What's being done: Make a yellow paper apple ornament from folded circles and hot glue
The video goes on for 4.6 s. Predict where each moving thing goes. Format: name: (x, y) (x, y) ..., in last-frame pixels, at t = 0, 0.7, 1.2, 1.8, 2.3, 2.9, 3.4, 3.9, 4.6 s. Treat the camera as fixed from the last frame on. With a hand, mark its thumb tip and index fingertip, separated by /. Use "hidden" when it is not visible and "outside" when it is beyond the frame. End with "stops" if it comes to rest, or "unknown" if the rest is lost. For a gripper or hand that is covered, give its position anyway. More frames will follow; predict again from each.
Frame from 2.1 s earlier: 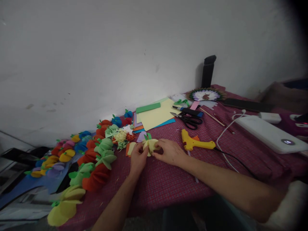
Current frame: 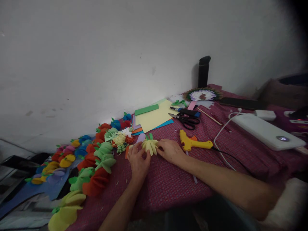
left hand: (148, 151)/(149, 152) (145, 149)/(146, 151) (143, 148)/(145, 150) (143, 150)/(143, 148) (150, 152)/(149, 150) (149, 152)/(150, 151) (149, 152)/(149, 150) (150, 153)/(150, 151) (150, 152)/(148, 145)
right hand: (157, 148)/(160, 151) (158, 146)/(161, 149) (158, 145)/(160, 149) (157, 147)/(158, 149) (155, 151)/(157, 153) (154, 152)/(156, 154) (154, 152)/(155, 154) (155, 151)/(156, 152) (153, 152)/(153, 152)

